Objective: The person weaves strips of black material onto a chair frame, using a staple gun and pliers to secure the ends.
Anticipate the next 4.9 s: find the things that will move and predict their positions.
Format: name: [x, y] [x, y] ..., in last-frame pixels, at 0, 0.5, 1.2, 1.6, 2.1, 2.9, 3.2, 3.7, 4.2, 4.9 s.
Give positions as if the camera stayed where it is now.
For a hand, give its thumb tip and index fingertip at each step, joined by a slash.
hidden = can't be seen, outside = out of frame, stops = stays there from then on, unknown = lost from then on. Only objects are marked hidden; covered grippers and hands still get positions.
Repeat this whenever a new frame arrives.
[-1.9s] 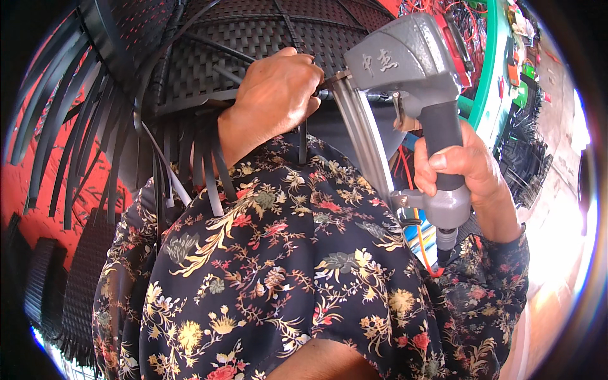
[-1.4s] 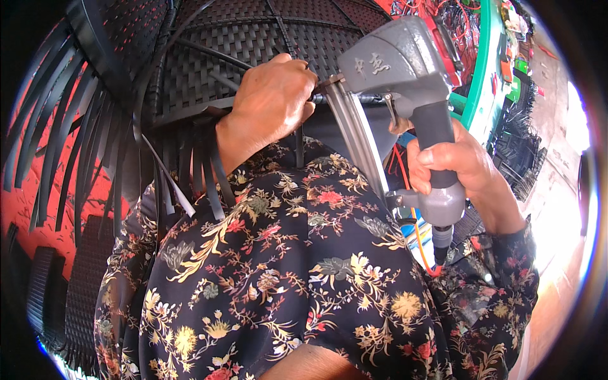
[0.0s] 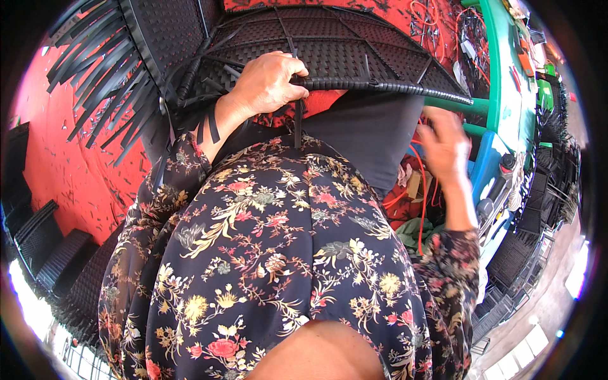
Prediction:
wooden-handled hammer: hidden hidden hidden [505, 200] [390, 57] [501, 161] [473, 241] hidden hidden hidden
black woven chair: [280, 47] [319, 33] [303, 15] [258, 21] [252, 29] [261, 25] [266, 21] [263, 22] [262, 26] [140, 26]
black weaving strip: [297, 123] hidden hidden [277, 105] [283, 109] [285, 107] [286, 102] [289, 100] [299, 83] outside
left hand: [304, 92]/[302, 73] [287, 80]/[287, 60] [266, 67]/[268, 48] [278, 73]/[281, 49] [281, 76]/[283, 41] [282, 75]/[283, 33] [281, 68]/[286, 29] [285, 52]/[289, 33] [293, 50]/[295, 40] [289, 4]/outside
right hand: [424, 132]/[427, 115] [345, 132]/[349, 114] [453, 243]/[452, 243] [485, 213]/[499, 202] [422, 143]/[426, 89] [491, 185]/[505, 167] [461, 249]/[472, 245] [336, 110]/[328, 92] [305, 101]/[299, 93] outside/[317, 5]

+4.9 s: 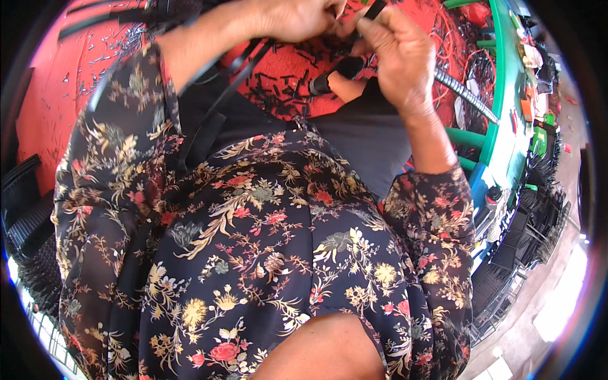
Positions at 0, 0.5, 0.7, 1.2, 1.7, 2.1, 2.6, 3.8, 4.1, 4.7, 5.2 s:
black woven chair: [195, 9] outside [291, 36] [303, 50] [290, 43] [287, 44] [288, 44] [283, 48] stops
black weaving strip: [374, 11] outside [338, 85] [305, 124] [348, 86] [344, 59] [338, 61] [318, 58] [324, 60] [327, 62] [317, 61]
left hand: [327, 27]/[330, 20] [329, 19]/[335, 20] [308, 86]/[327, 65] [304, 105]/[317, 79] [313, 101]/[322, 71] [316, 105]/[323, 73] [316, 103]/[319, 78] [312, 103]/[315, 76] [307, 102]/[312, 74] [305, 97]/[311, 72] [309, 100]/[312, 75]
right hand: [360, 24]/[353, 32] outside/[358, 6] [326, 90]/[336, 103] [298, 134]/[311, 133] [330, 92]/[344, 97] [342, 45]/[358, 54] [329, 50]/[348, 60] [318, 34]/[331, 45] [327, 35]/[336, 55] [331, 34]/[346, 52] [315, 32]/[331, 44]

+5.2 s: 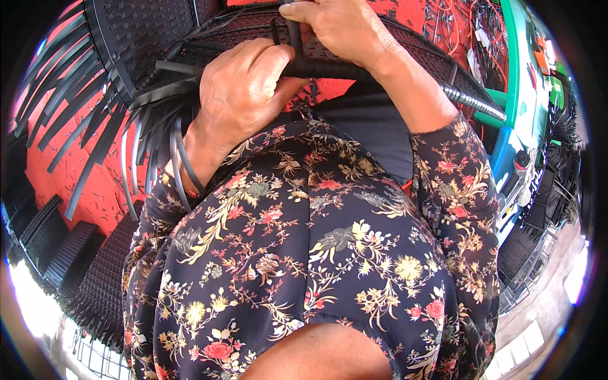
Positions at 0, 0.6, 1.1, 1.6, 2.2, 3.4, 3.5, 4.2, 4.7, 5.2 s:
grey pneumatic staple gun: [518, 175] [518, 175] [513, 184] [510, 188] [518, 181] [427, 83] [428, 84] [427, 79] [429, 78] [433, 88]
black woven chair: [247, 31] [247, 31] [266, 21] [328, 27] [270, 27] [268, 36] [268, 36] [275, 31] stops
left hand: [296, 83]/[289, 56] [294, 84]/[293, 57] [287, 84]/[297, 60] [280, 73]/[284, 53] [295, 75]/[299, 55] [330, 87]/[336, 66] [330, 86]/[336, 66] [339, 87]/[341, 67] [339, 90]/[341, 69] [338, 94]/[343, 69]
right hand: [284, 8]/[307, 16] [280, 27]/[295, 27] [289, 37]/[304, 36] [506, 181]/[518, 189] [509, 189]/[510, 189] [453, 154]/[442, 136] [453, 154]/[442, 136] [448, 127]/[444, 140] [452, 127]/[442, 132] [449, 137]/[430, 125]

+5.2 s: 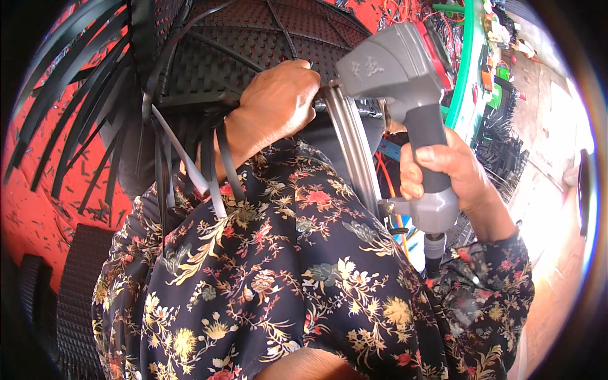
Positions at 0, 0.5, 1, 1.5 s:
grey pneumatic staple gun: [410, 111] [480, 170] [470, 181] [469, 183]
black woven chair: [245, 46] [258, 46] [255, 34] [255, 36]
left hand: [305, 109]/[310, 83] [288, 95]/[286, 73] [268, 86]/[280, 55] [272, 89]/[281, 59]
right hand: [421, 151]/[401, 139] [479, 168]/[477, 166] [459, 185]/[470, 192] [458, 187]/[474, 191]

